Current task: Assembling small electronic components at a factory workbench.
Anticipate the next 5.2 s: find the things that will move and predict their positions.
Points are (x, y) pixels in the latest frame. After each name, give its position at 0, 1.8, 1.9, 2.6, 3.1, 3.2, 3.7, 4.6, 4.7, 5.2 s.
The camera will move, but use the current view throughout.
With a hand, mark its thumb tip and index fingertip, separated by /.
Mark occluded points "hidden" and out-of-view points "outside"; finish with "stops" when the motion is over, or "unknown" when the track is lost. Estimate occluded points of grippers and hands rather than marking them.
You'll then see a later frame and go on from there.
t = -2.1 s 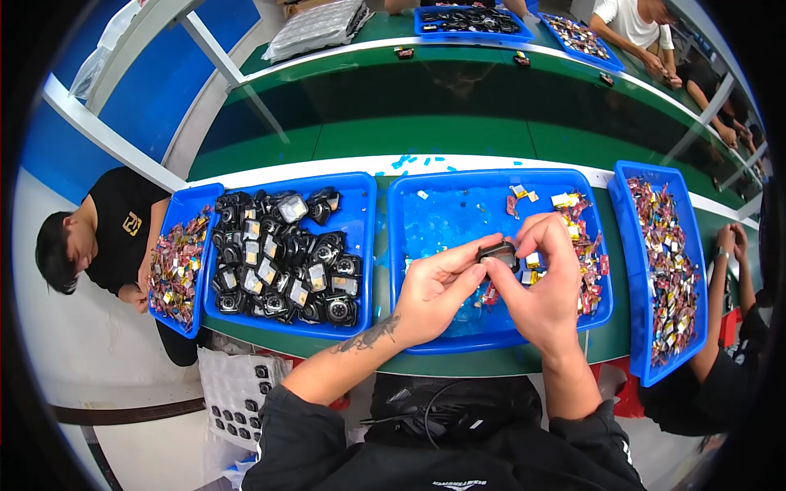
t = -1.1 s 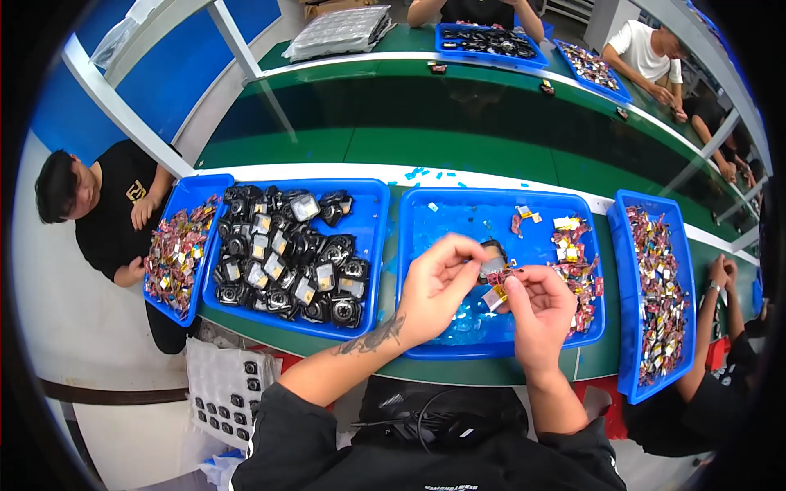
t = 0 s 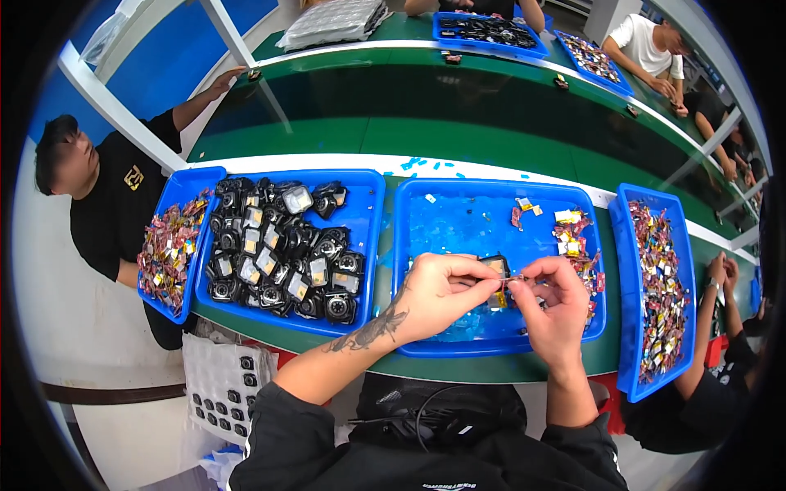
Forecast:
black smartwatch case: (494, 268) (574, 158) stops
red circuit board with battery: (505, 287) (574, 155) stops
black smartwatch case: hidden (341, 205) (338, 207) (479, 218) (477, 263) (476, 262) (480, 274) (471, 264) (477, 271) (456, 245)
red circuit board with battery: hidden hidden hidden (525, 256) (510, 284) (509, 284) (510, 300) (500, 270) (508, 287) (520, 283)
left hand: (491, 288)/(494, 277) (348, 217)/(340, 191) (345, 216)/(338, 193) (494, 250)/(513, 223) (498, 280)/(500, 271) (498, 278)/(499, 273) (499, 302)/(504, 295) (495, 276)/(493, 275) (500, 288)/(499, 285) (466, 263)/(466, 219)
right hand: (513, 283)/(523, 274) (562, 166)/(560, 160) (550, 184)/(547, 176) (531, 269)/(523, 279) (503, 295)/(509, 272) (505, 286)/(515, 258) (515, 289)/(522, 277) (536, 277)/(536, 250) (523, 286)/(520, 257) (514, 302)/(518, 286)

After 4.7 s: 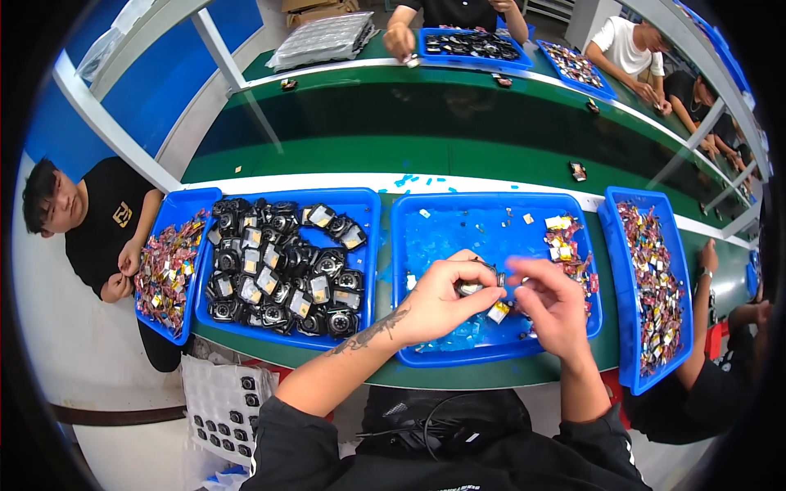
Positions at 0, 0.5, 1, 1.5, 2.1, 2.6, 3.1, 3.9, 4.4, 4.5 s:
black smartwatch case: (474, 281) (480, 256) (509, 295) (496, 248) (513, 256) (512, 259) (509, 251) (491, 273) (494, 265) (493, 264)
red circuit board with battery: (505, 295) (558, 286) (522, 294) (529, 271) (518, 286) (513, 293) (515, 286) (508, 297) (504, 285) (502, 285)
left hand: (498, 295)/(496, 293) (463, 274)/(461, 232) (474, 294)/(466, 257) (478, 265)/(479, 231) (483, 284)/(493, 248) (485, 286)/(499, 254) (481, 269)/(488, 228) (482, 298)/(492, 282) (491, 292)/(501, 268) (489, 292)/(501, 265)
right hand: (519, 292)/(515, 265) (512, 308)/(515, 292) (483, 298)/(482, 289) (512, 272)/(513, 257) (502, 275)/(503, 268) (502, 279)/(507, 274) (520, 274)/(535, 259) (511, 293)/(514, 285) (503, 288)/(522, 274) (502, 287)/(523, 272)

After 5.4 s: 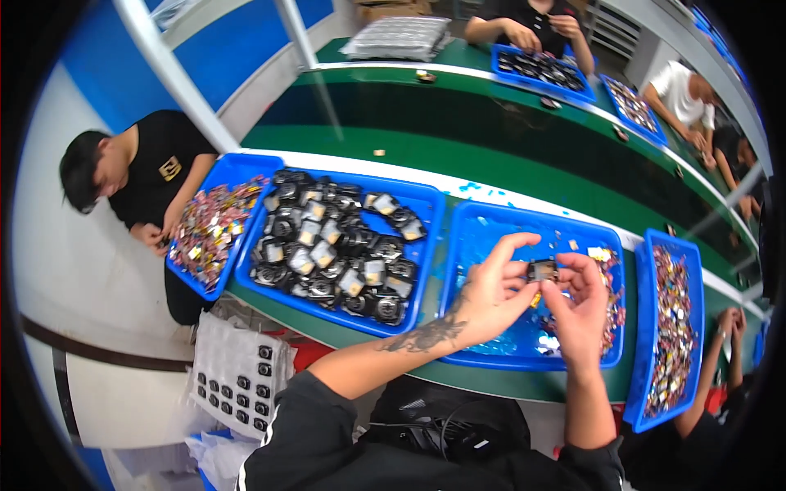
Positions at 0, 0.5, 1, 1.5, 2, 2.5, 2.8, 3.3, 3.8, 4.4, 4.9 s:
black smartwatch case: (543, 271) (542, 174) (553, 185) (589, 198) stops
red circuit board with battery: (540, 292) (539, 186) (553, 189) (588, 200) stops
black smartwatch case: hidden hidden hidden hidden (373, 201) (540, 289) (521, 294) (515, 298) (509, 289) (527, 279) (546, 273)
red circuit board with battery: hidden hidden hidden hidden (575, 305) (563, 294) (554, 298) (544, 301) (548, 293) (553, 303) (541, 301)
left hand: (535, 287)/(535, 241) (392, 487)/(399, 486) unknown
right hand: (542, 285)/(557, 258) (545, 181)/(549, 184) (555, 182)/(562, 186) (584, 242)/(586, 238) (562, 318)/(564, 308) (557, 294)/(562, 290) (554, 290)/(558, 286) (545, 296)/(551, 292) (567, 299)/(566, 287) (562, 309)/(570, 301) (539, 291)/(544, 283)

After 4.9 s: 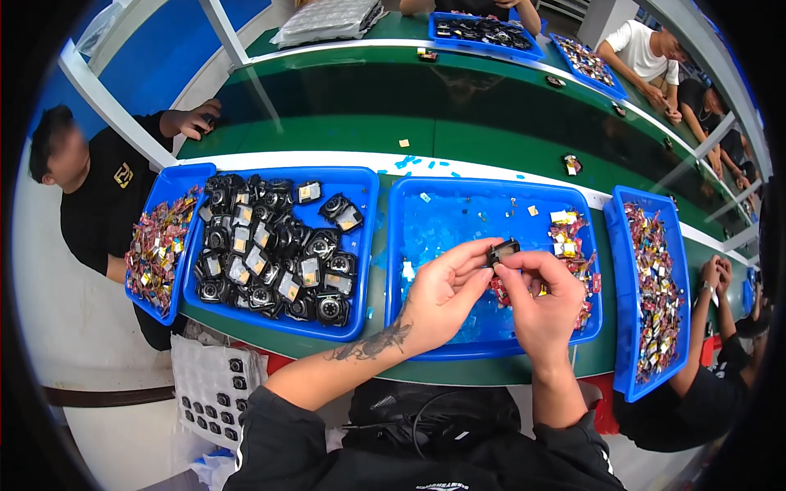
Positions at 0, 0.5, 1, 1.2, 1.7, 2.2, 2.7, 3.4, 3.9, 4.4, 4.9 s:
black smartwatch case: (504, 253) (514, 256) (553, 259) (535, 264) (526, 269) (490, 261) (511, 161) (576, 161) stops
red circuit board with battery: (500, 288) (509, 288) (558, 291) (543, 294) (538, 290) (484, 287) (511, 170) (574, 156) stops
black smartwatch case: (334, 206) (334, 206) (334, 206) (334, 206) (334, 206) (334, 206) (361, 201) (407, 193) (458, 229) (478, 264) (475, 258)
red circuit board with battery: hidden hidden hidden hidden hidden hidden hidden (534, 273) (533, 266) (505, 289) (508, 291)
left hand: (489, 276)/(498, 239) (488, 281)/(500, 248) (483, 288)/(513, 269) (490, 290)/(507, 271) (494, 292)/(505, 276) (484, 280)/(485, 239) (382, 214)/(375, 192) (396, 185)/(407, 157) (459, 227)/(468, 203) (505, 296)/(506, 280) (496, 293)/(496, 279)
right hand: (502, 269)/(507, 261) (503, 271)/(512, 268) (510, 295)/(515, 277) (518, 295)/(518, 281) (511, 294)/(528, 278) (496, 278)/(513, 245) (517, 166)/(526, 143) (540, 282)/(545, 278) (535, 280)/(541, 275) (514, 278)/(515, 270) (505, 267)/(507, 270)

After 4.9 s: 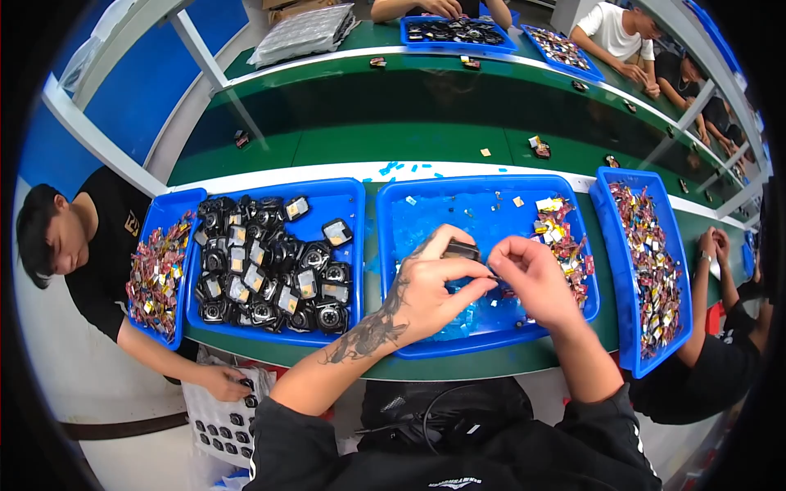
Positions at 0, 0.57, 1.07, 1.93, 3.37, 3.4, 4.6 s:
black smartwatch case: (461, 254) (456, 248) (484, 247) (485, 248) (478, 247) (479, 247) (485, 264)
red circuit board with battery: (499, 282) (503, 273) (500, 261) (483, 282) (487, 280) (488, 280) (501, 265)
left hand: (487, 286)/(485, 272) (457, 260)/(462, 214) (467, 268)/(465, 229) (473, 273)/(484, 239) (461, 276)/(495, 254) (463, 279)/(495, 256) (485, 290)/(490, 264)
right hand: (493, 259)/(495, 262) (502, 271)/(500, 261) (492, 262)/(484, 252) (490, 265)/(493, 261) (501, 282)/(508, 266) (501, 285)/(507, 271) (501, 280)/(521, 263)

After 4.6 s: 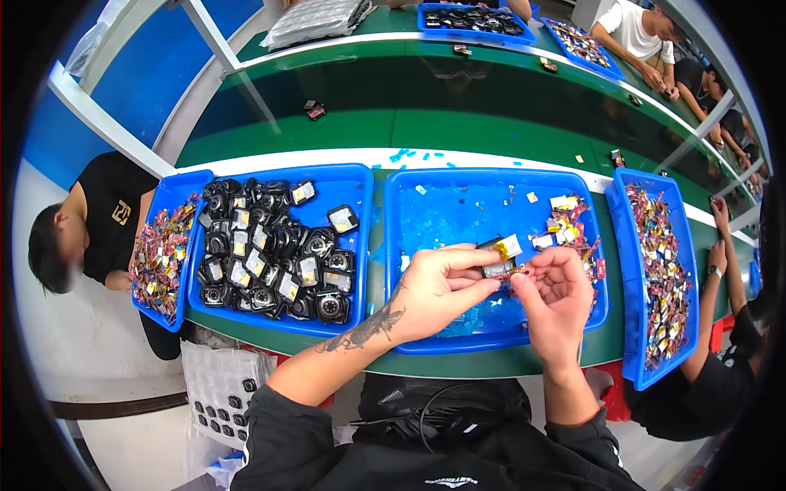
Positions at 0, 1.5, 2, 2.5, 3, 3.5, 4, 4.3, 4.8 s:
black smartwatch case: (496, 263) (488, 200) (549, 134) stops
red circuit board with battery: (513, 265) (479, 210) (553, 128) stops
black smartwatch case: (343, 218) (343, 218) (368, 183) (438, 184) (470, 202) (484, 248) (479, 224) (485, 230) (479, 226)
red circuit board with battery: hidden hidden hidden (554, 228) (539, 262) (526, 245) (520, 262) (522, 277) (513, 267)
left hand: (495, 288)/(502, 261) (430, 233)/(421, 185) (375, 191)/(372, 164) (447, 188)/(446, 174) (499, 248)/(509, 218) (494, 267)/(525, 256) (505, 272)/(504, 260) (504, 278)/(506, 266) (499, 274)/(498, 264)
right hand: (512, 279)/(534, 262) (521, 203)/(527, 168) (548, 128)/(553, 123) (558, 227)/(558, 220) (565, 249)/(565, 244) (541, 238)/(537, 230) (536, 252)/(532, 238) (525, 261)/(527, 267) (521, 257)/(519, 260)

